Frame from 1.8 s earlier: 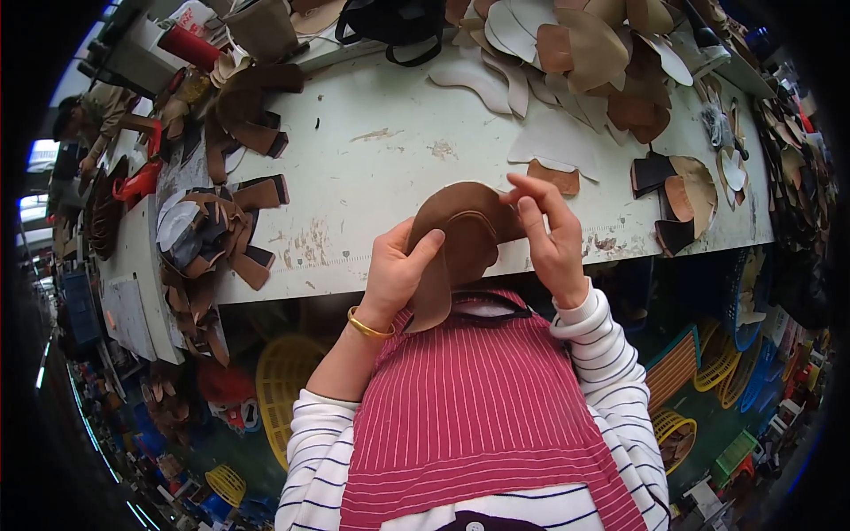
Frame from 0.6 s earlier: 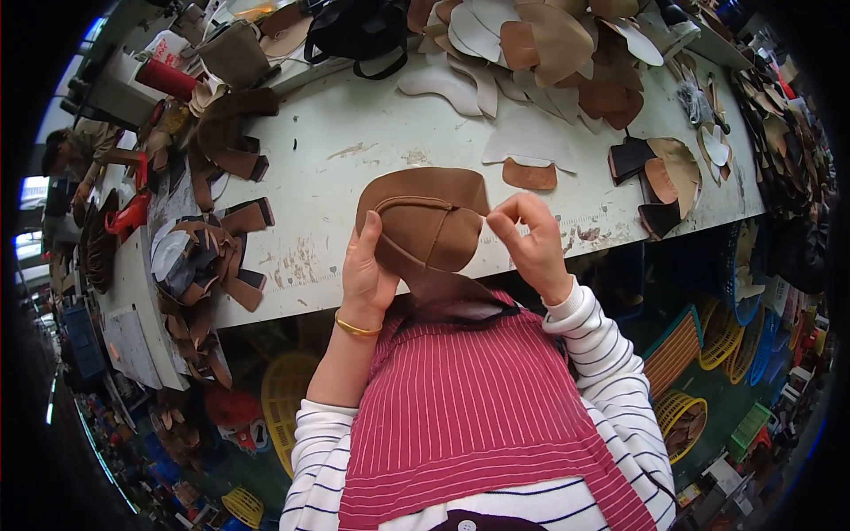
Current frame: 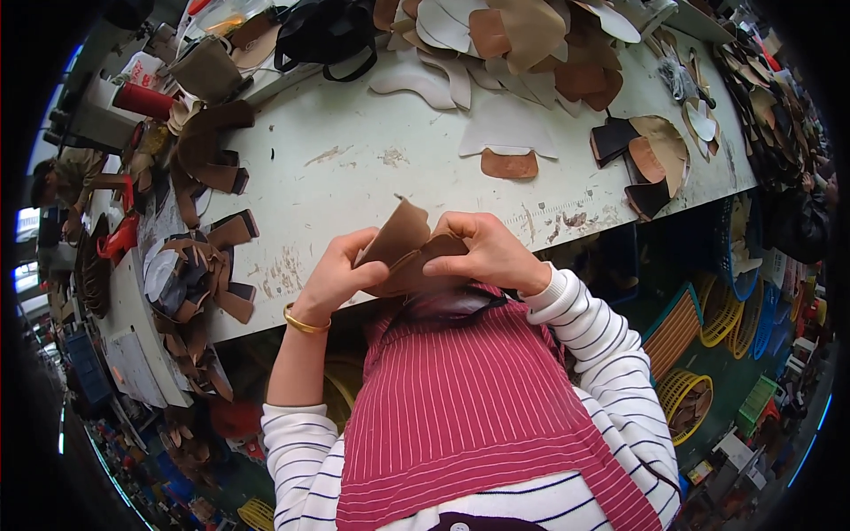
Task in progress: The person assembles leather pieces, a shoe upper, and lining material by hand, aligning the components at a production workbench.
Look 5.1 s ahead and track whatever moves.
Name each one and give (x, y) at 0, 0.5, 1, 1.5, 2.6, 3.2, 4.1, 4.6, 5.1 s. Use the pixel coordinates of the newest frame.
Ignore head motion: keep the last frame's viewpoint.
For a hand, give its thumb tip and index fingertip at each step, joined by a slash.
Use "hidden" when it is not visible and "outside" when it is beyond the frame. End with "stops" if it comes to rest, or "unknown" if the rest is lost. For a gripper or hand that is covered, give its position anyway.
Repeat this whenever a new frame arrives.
brown shoe upper with tan lining: (418, 259) (439, 263) (435, 290) (447, 310) (445, 286) (551, 185) (646, 151) stops
brown shoe upper with grey and black backing: (173, 276) (173, 276) (173, 276) (173, 276) (173, 276) (173, 276) (173, 276) (152, 272) (337, 204)
left hand: (393, 264)/(401, 249) (439, 276)/(418, 262) (416, 252)/(421, 254) (424, 262)/(449, 267) (407, 243)/(424, 237) (429, 239)/(461, 246) (190, 271)/(182, 268) (137, 300)/(132, 300) (284, 214)/(296, 208)
right hand: (431, 269)/(439, 255) (433, 247)/(440, 257) (434, 279)/(438, 275) (466, 273)/(472, 280) (533, 188)/(490, 191) (594, 196)/(593, 186) (495, 204)/(487, 191) (501, 193)/(497, 186) (397, 217)/(391, 160)

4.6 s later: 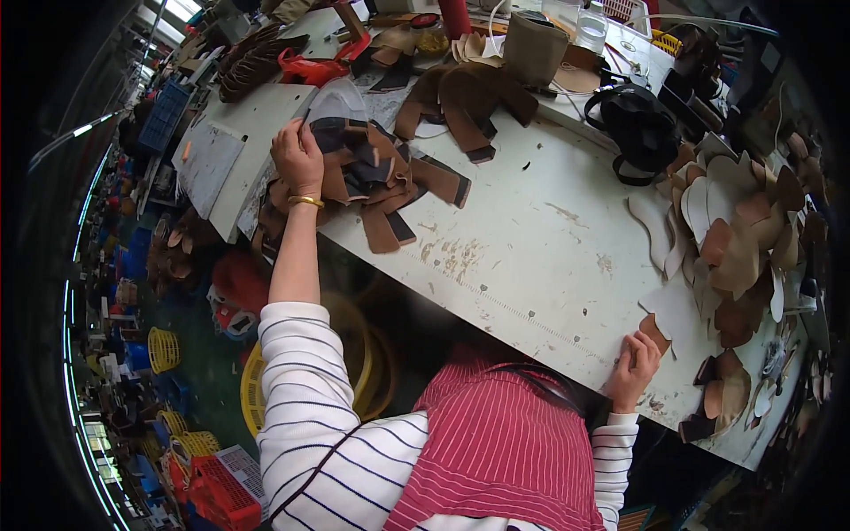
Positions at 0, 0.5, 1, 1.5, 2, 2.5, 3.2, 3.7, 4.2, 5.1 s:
brown shoe upper with grey and black backing: (340, 122) (563, 260) (553, 309) stops
tan lining with orange tongue: (667, 316) (667, 316) (641, 301) (653, 313) (572, 318) (565, 285) (562, 291) stops
left hand: (308, 125)/(303, 120) (526, 225)/(536, 230) (521, 296)/(529, 264) (574, 365)/(587, 367) (557, 313)/(564, 305) (548, 285)/(544, 287) (546, 293)/(534, 295) (550, 288)/(536, 292) (548, 287)/(532, 291) (538, 292)/(522, 291)
right hand: (632, 346)/(634, 339) (602, 315)/(623, 273) (638, 340)/(649, 326) (661, 341)/(663, 331) (595, 353)/(590, 338) (583, 309)/(587, 312) (579, 314)/(588, 316) (588, 311)/(594, 322) stops

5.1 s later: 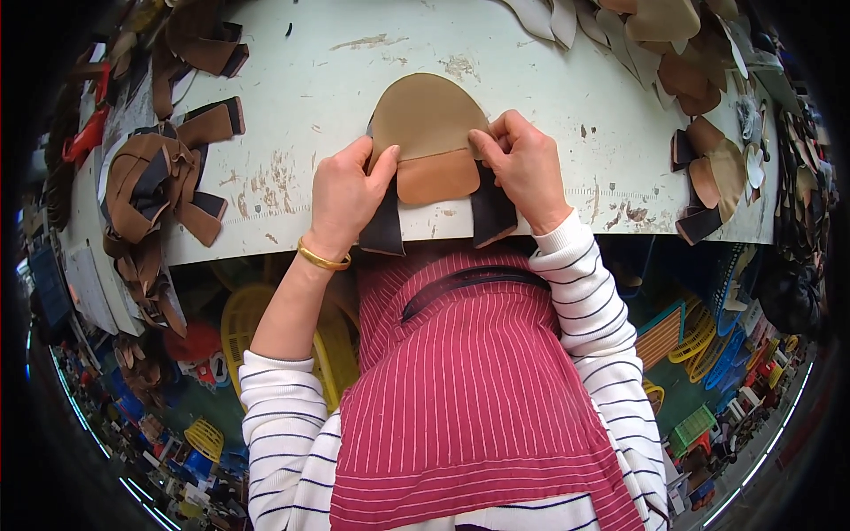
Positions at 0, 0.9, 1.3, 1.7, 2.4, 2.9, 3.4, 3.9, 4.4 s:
brown shoe upper with grey and black backing: (433, 167) (433, 167) (433, 167) (433, 167) (432, 159) (443, 162) (455, 180) (469, 204) (474, 215)
tan lining with orange tongue: (430, 138) (428, 131) (429, 131) (430, 137) (433, 159) (441, 154) (455, 175) (469, 202) (476, 213)
left hand: (397, 156)/(378, 167) (418, 167)/(423, 128) (409, 160)/(425, 115) (411, 163)/(433, 107) (406, 135)/(419, 110) (419, 120)/(407, 116) (444, 115)/(423, 135) (458, 141)/(439, 159) (457, 155)/(455, 137)
right hand: (477, 135)/(494, 140) (463, 160)/(440, 119) (461, 160)/(440, 117) (472, 158)/(448, 119) (451, 133)/(440, 124) (446, 117)/(459, 109) (468, 111)/(471, 103) (477, 134)/(487, 143) (499, 155)/(509, 169)

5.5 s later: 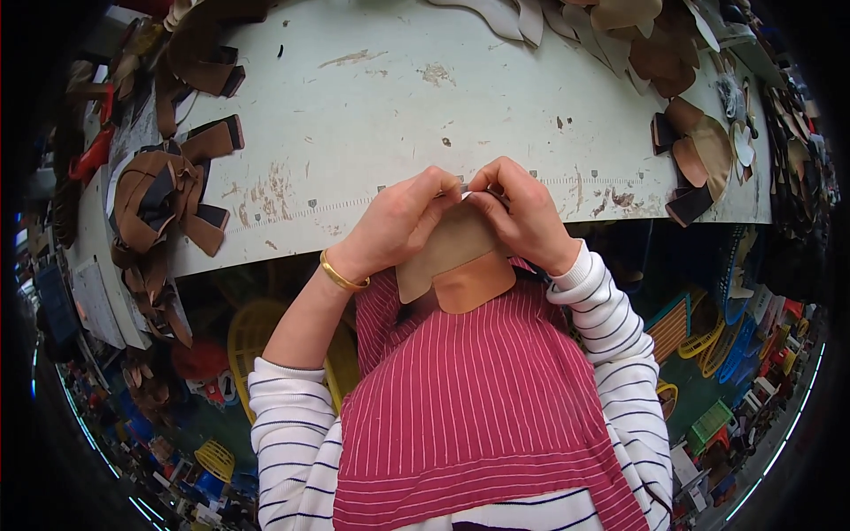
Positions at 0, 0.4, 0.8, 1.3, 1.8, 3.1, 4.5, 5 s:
brown shoe upper with grey and black backing: (461, 252) (455, 231) (441, 199) (460, 211) (434, 169) (459, 216) (459, 251) (445, 202)
tan lining with orange tongue: (458, 252) (452, 231) hidden hidden hidden hidden hidden (419, 178)
left hand: (450, 207)/(454, 192) (406, 141)/(414, 141) (422, 187)/(425, 175) (419, 182)/(427, 167) (373, 190)/(388, 148) (456, 219)/(458, 202) (461, 250)/(469, 223) (427, 224)/(451, 204)
right hand: (478, 198)/(483, 188) (474, 193)/(486, 184) (458, 246)/(451, 206) (475, 140)/(467, 148) (478, 177)/(461, 156) (469, 208)/(478, 211) (466, 211)/(480, 226) (489, 199)/(471, 215)

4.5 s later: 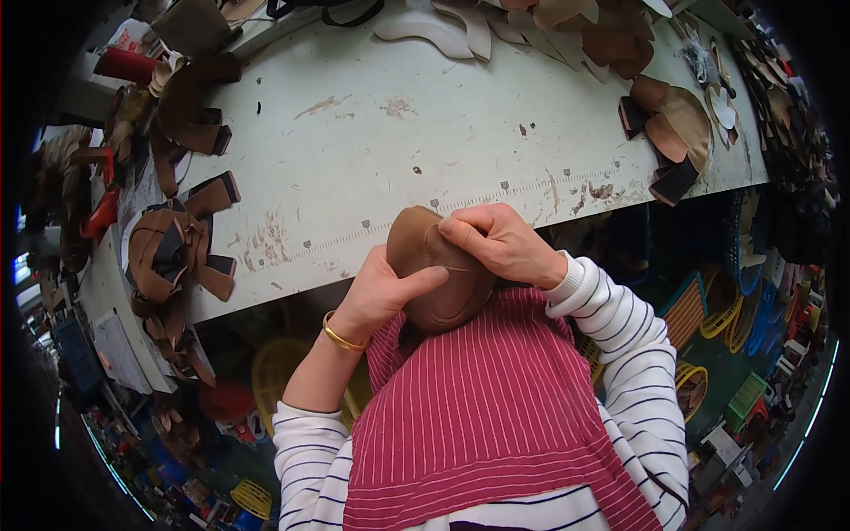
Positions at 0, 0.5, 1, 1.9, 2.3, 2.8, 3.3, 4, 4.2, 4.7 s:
brown shoe upper with grey and black backing: (442, 272) (427, 228) (411, 221) (408, 225) (411, 227) (418, 224) (421, 230) (413, 230) (413, 225) (426, 258)
left hand: (443, 271)/(449, 245) (413, 251)/(431, 230) (444, 260)/(439, 241) (427, 247)/(428, 245) (416, 237)/(420, 237) (416, 233)/(438, 202) (451, 299)/(464, 233) (419, 277)/(416, 246) (415, 275)/(427, 241) (406, 252)/(413, 237)
right hand: (440, 234)/(459, 246) (467, 219)/(455, 236) (452, 249)/(453, 247) (441, 257)/(454, 250) (461, 251)/(470, 249) (461, 248)/(464, 250) (476, 248)/(477, 248) (493, 271)/(469, 264) (505, 247)/(488, 246) (462, 246)/(449, 205)

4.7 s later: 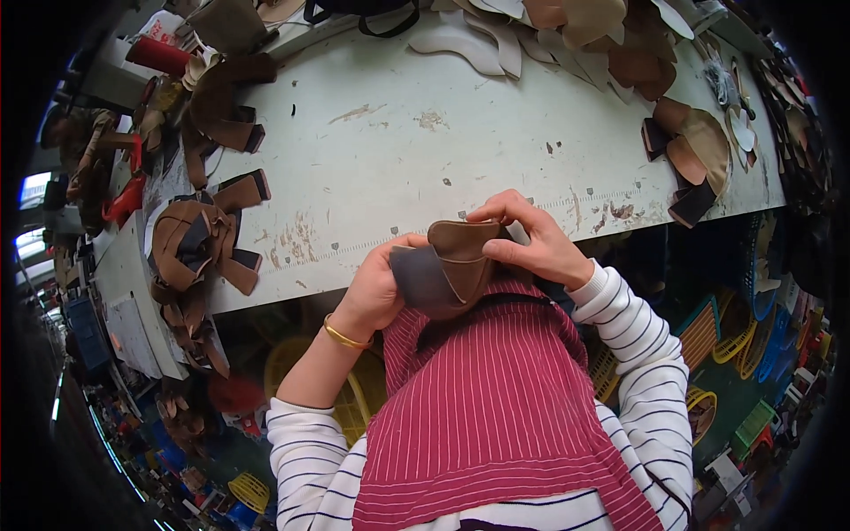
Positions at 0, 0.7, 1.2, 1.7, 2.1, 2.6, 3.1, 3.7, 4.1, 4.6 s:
brown shoe upper with grey and black backing: (449, 265) (457, 293) (441, 313) (470, 267) (640, 159) (662, 148) (679, 154) (687, 159) stops
tan lining with orange tongue: hidden hidden hidden hidden (649, 144) (652, 140) (693, 146) (699, 152) stops
left hand: (430, 258)/(438, 244) (453, 248)/(473, 246) (456, 247)/(479, 254) (436, 215)/(464, 216) (441, 229)/(466, 232) (463, 233)/(476, 235) (462, 235)/(476, 237) (181, 252)/(158, 267) (178, 244)/(160, 257) (156, 254)/(158, 259)
right hand: (485, 254)/(474, 215) (463, 272)/(474, 270) (472, 316)/(483, 311) (517, 301)/(503, 223) (666, 174)/(662, 164) (660, 155)/(654, 137) (703, 172)/(698, 175) (608, 151)/(600, 124) (508, 185)/(492, 173) (502, 205)/(491, 196)

